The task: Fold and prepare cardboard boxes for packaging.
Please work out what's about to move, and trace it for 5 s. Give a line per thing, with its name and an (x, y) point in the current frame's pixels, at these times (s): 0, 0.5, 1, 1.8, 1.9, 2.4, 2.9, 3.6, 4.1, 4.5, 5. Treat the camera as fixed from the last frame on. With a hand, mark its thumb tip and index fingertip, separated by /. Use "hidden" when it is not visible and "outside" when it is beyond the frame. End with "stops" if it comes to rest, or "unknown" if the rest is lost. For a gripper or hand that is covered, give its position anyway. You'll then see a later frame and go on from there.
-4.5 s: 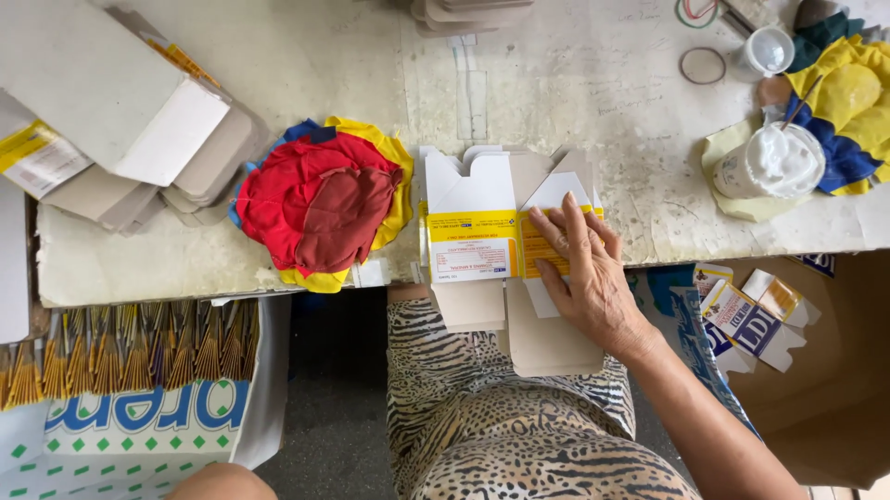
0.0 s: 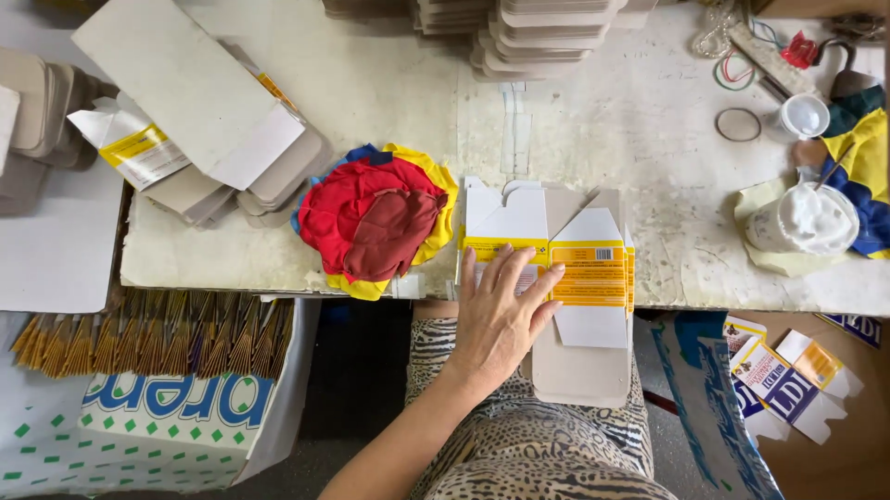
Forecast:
yellow and white cardboard box blank: hidden hidden (575, 156) (543, 271) (537, 272) (565, 278) (566, 281) (565, 281) stops
left hand: (556, 308)/(557, 268) (549, 306)/(550, 266) (544, 307)/(539, 270) (468, 326)/(468, 300) (453, 311)/(438, 267) (513, 301)/(504, 254) stops

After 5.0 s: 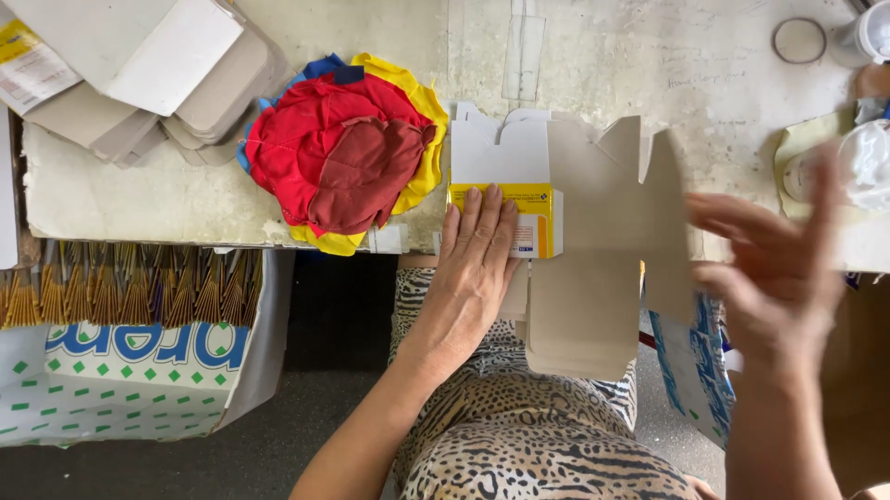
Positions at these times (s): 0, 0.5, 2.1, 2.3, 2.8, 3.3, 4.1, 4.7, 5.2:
yellow and white cardboard box blank: (570, 233) (556, 227) (546, 237) (478, 142) hidden hidden hidden hidden hidden
yellow and white cardboard box blank: hidden hidden hidden (535, 232) (525, 243) (572, 244) (567, 241) (581, 253) (574, 253)
left hand: (517, 259)/(508, 203) (517, 263)/(512, 201) (508, 266)/(545, 224) (506, 285)/(515, 263) (486, 292)/(496, 276) (508, 266)/(488, 202) (505, 258)/(501, 198) (516, 278)/(513, 219) (517, 274)/(512, 215)
right hand: (696, 259)/(823, 151) (584, 235)/(608, 171) unknown

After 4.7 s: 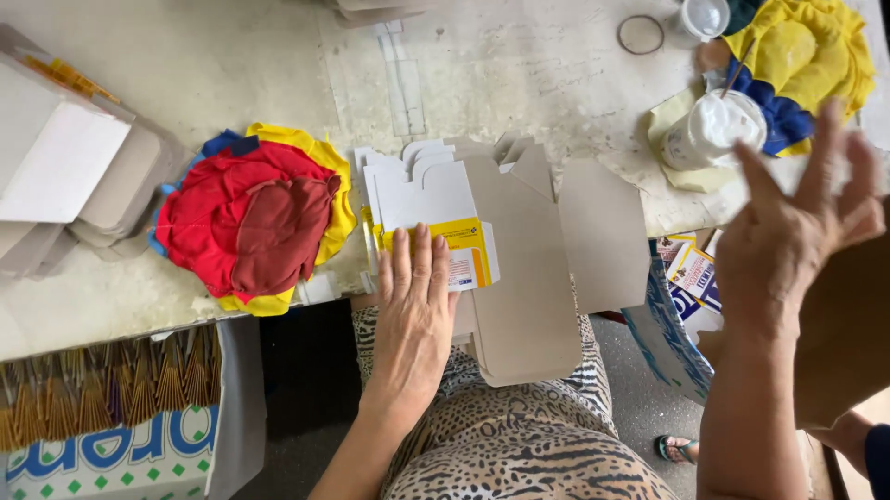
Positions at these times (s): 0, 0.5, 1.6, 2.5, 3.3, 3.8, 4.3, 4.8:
yellow and white cardboard box blank: (508, 257) (499, 259) (496, 259) (474, 261) (470, 247) stops
left hand: (455, 294)/(436, 240) (455, 290)/(433, 237) (457, 291)/(433, 236) (445, 285)/(419, 230) (447, 283)/(419, 226) (459, 264)/(459, 207) (468, 326)/(469, 306) (336, 247)/(319, 219)
right hand: (765, 195)/(736, 166) (504, 245)/(486, 220) (524, 260)/(487, 239) (523, 243)/(551, 162) (501, 246)/(495, 197) (501, 243)/(498, 189) stops

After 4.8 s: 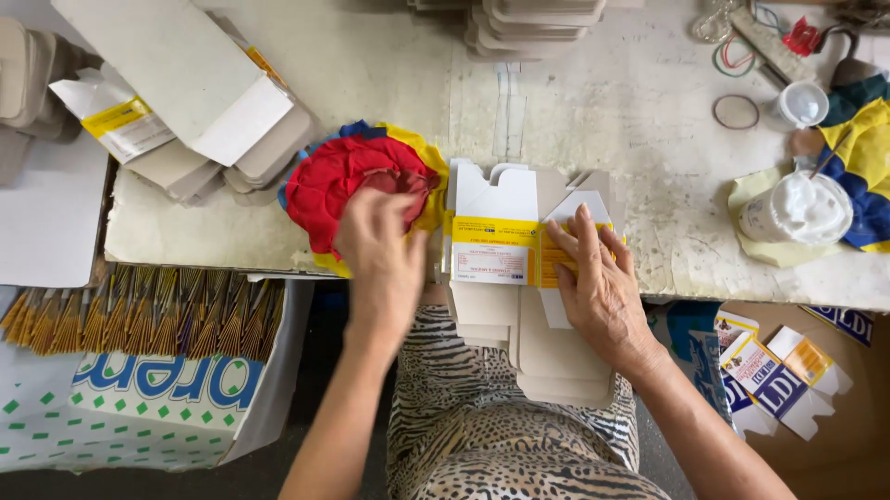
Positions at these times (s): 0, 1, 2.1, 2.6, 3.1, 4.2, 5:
left hand: (425, 233)/(420, 205) (529, 242)/(522, 205) (544, 307)/(550, 260) (545, 309)/(541, 257) (545, 314)/(539, 262) (487, 285)/(486, 231) (512, 291)/(498, 240)
right hand: (565, 268)/(583, 210) (562, 265)/(585, 208) (563, 268)/(587, 207) (779, 196)/(780, 126) unknown

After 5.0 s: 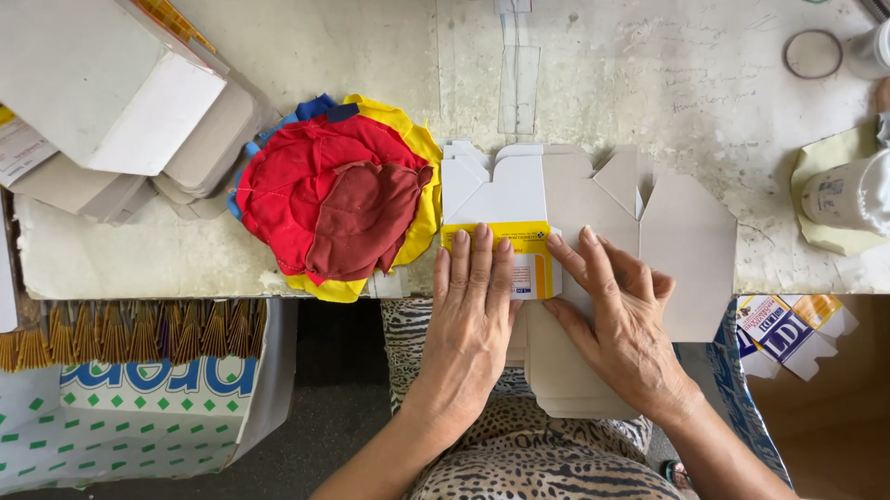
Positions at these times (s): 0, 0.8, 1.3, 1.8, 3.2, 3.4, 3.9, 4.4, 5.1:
yellow and white cardboard box blank: (573, 271) (573, 279) (573, 283) (570, 286) (539, 273) (542, 269) (541, 271) (536, 280) (450, 177)
left hand: (517, 300)/(500, 243) (513, 301)/(497, 246) (517, 304)/(499, 249) (514, 303)/(496, 248) (509, 302)/(491, 244) (513, 303)/(495, 241) (511, 296)/(533, 253) (510, 305)/(531, 261) (503, 322)/(502, 322)
right hand: (552, 311)/(576, 233) (599, 277)/(583, 243) (596, 316)/(562, 283) (600, 334)/(554, 299) (573, 280)/(610, 208) (570, 281)/(582, 222) unknown

